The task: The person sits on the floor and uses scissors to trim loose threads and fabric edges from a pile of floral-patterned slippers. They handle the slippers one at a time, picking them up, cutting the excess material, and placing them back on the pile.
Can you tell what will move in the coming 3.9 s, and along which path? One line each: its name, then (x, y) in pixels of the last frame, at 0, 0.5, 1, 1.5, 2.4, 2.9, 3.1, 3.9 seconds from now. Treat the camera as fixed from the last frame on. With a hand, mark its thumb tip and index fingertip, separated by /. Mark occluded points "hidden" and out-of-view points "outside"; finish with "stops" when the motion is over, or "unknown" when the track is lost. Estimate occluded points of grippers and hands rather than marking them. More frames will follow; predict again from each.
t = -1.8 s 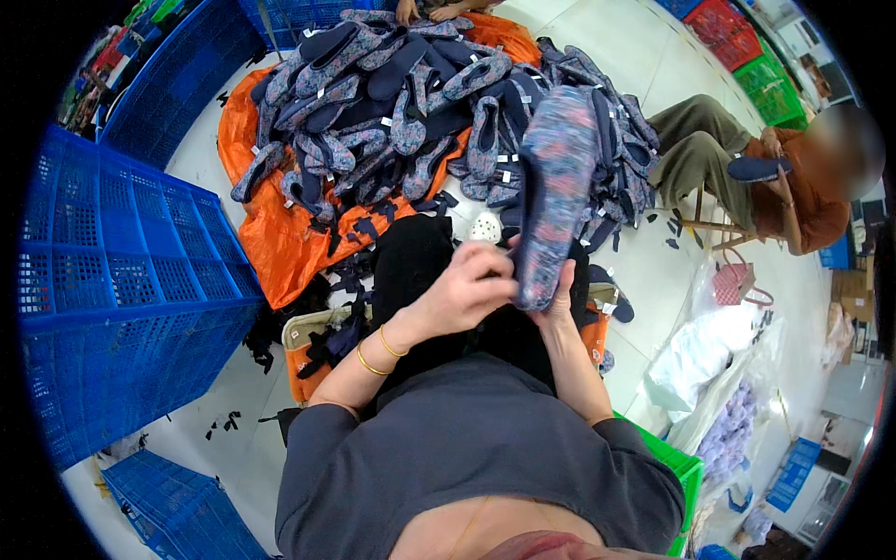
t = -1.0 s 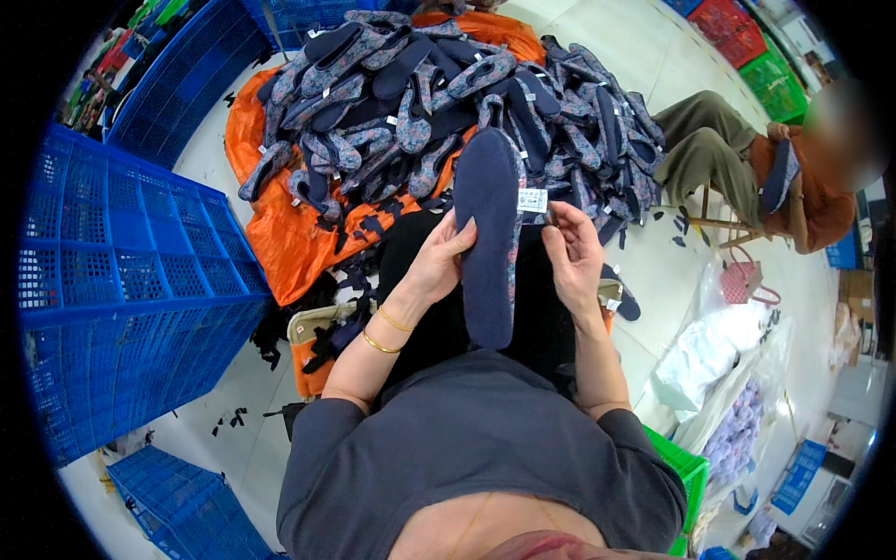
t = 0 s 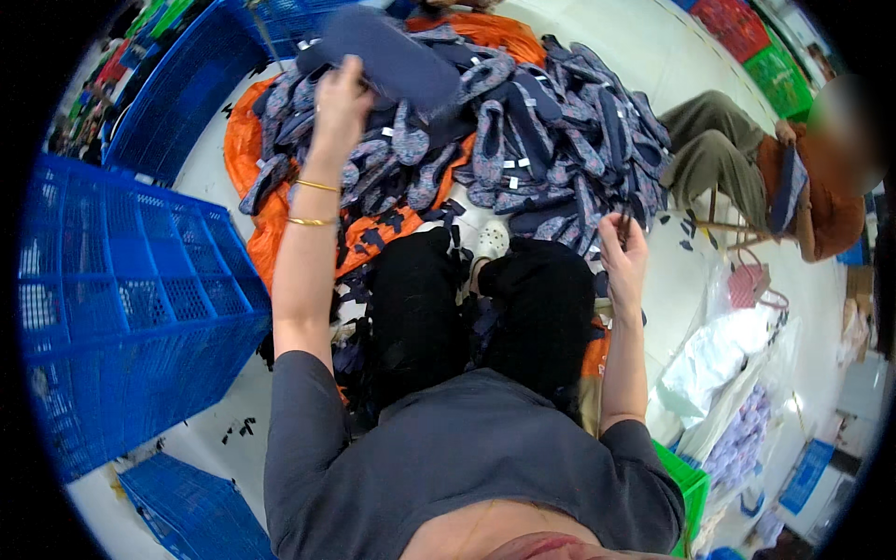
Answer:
floral slipper with navy sole: (489, 139) (489, 139) (493, 129) (477, 133) (427, 86) (397, 28) (357, 26) hidden
small dark thread scissors: (623, 228) hidden hidden hidden (561, 181) (553, 164) (550, 153) (542, 123)
left hand: (373, 74)/(378, 79) (440, 229)/(444, 221) (417, 218)/(421, 208) (439, 166)/(433, 150) (423, 132)/(438, 126) (384, 55)/(398, 39) (370, 83)/(370, 52) (373, 229)/(385, 242)
right hand: (605, 220)/(605, 220) (537, 157)/(538, 160) (489, 173)/(498, 169) (516, 208)/(507, 206) (546, 187)/(538, 185) (540, 172)/(534, 170) (550, 151)/(553, 151) (548, 141)/(553, 112)

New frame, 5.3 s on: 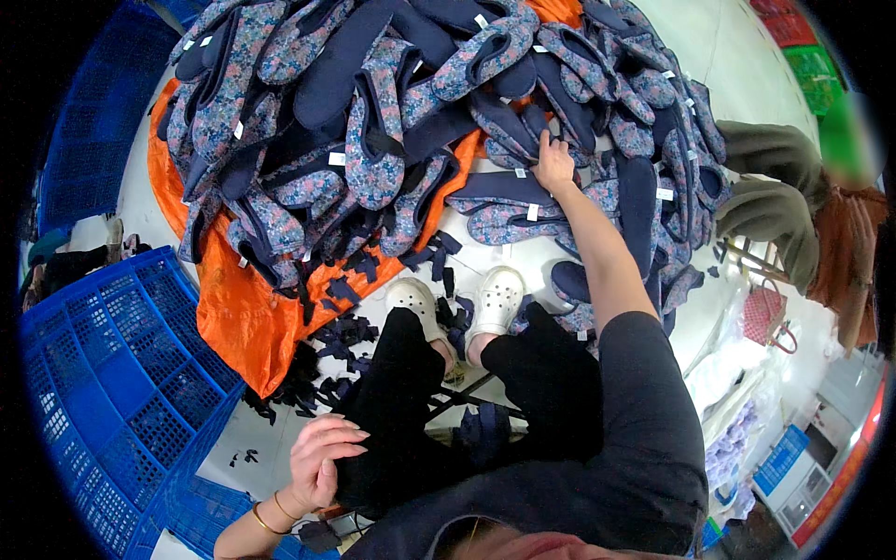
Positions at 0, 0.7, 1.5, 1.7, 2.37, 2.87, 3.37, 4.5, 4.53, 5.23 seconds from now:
floral slipper with navy sole: hidden (621, 262) (628, 387) (546, 503) (494, 539) (483, 542) (479, 555) stops
small dark thread scissors: hidden hidden (639, 459) (566, 513) hidden hidden (563, 525) (493, 545) stops
right hand: (535, 170)/(547, 131) (637, 307)/(646, 280) (673, 408)/(657, 422) (594, 475)/(571, 483) (570, 539)/(563, 518) (574, 531)/(548, 506) (540, 532)/(561, 506) (503, 544)/(502, 550) (502, 544)/(501, 549) (494, 545)/(502, 544)

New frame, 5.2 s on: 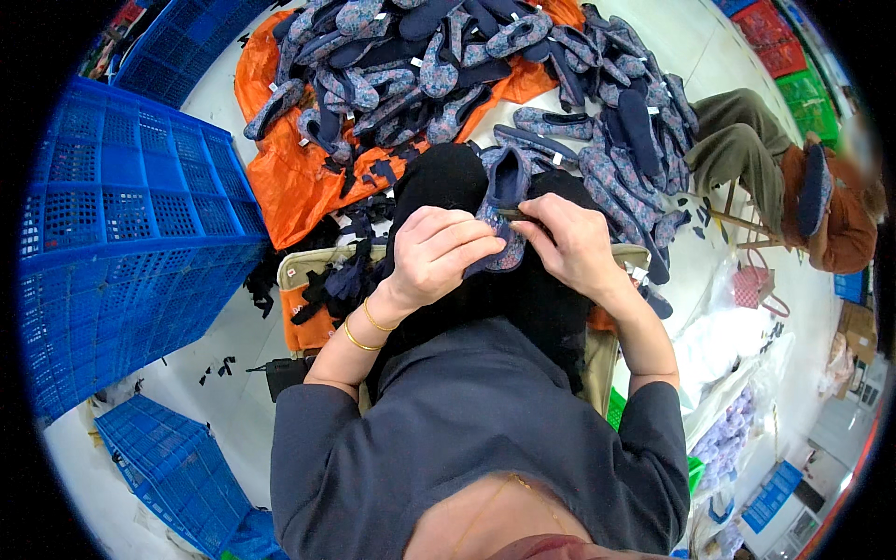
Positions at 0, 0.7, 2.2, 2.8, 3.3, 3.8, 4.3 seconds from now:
floral slipper with navy sole: (503, 210) (514, 202) (484, 145) (510, 172) (491, 222) (496, 228) (501, 229)
small dark thread scissors: (511, 213) (607, 248) hidden (606, 134) hidden hidden hidden
left hand: (480, 250)/(495, 243) (515, 215)/(514, 193) (480, 191)/(490, 156) (491, 227)/(500, 183) (478, 269)/(493, 235) (477, 278)/(495, 245) (480, 282)/(497, 243)
right hand: (517, 229)/(526, 210) (585, 241)/(594, 226) (578, 213)/(567, 208) (590, 117)/(598, 132) (605, 161)/(594, 154) (576, 208)/(561, 195) (566, 204)/(566, 188)

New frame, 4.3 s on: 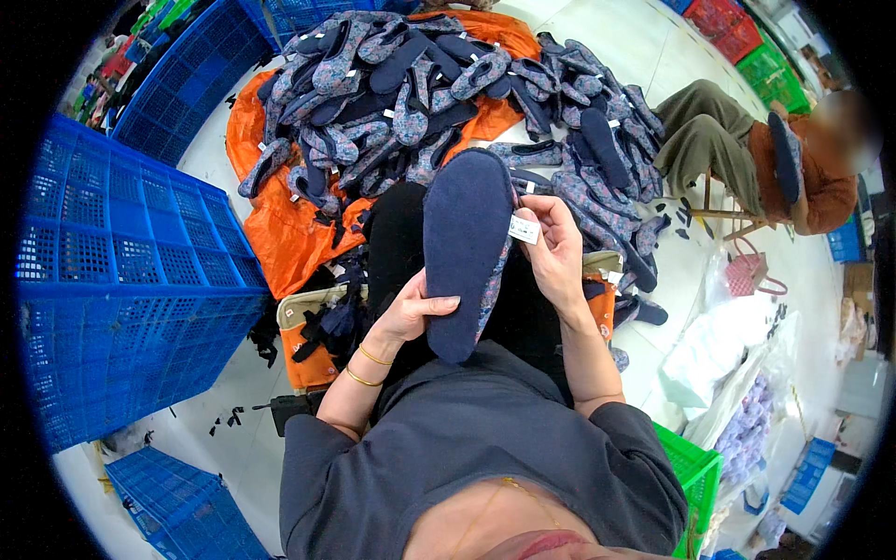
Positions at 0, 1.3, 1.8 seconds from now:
left hand: (455, 301)/(469, 266) (422, 116)/(419, 100) (456, 149)/(462, 146)
right hand: (518, 217)/(518, 204) (615, 225)/(630, 226) (604, 239)/(609, 238)

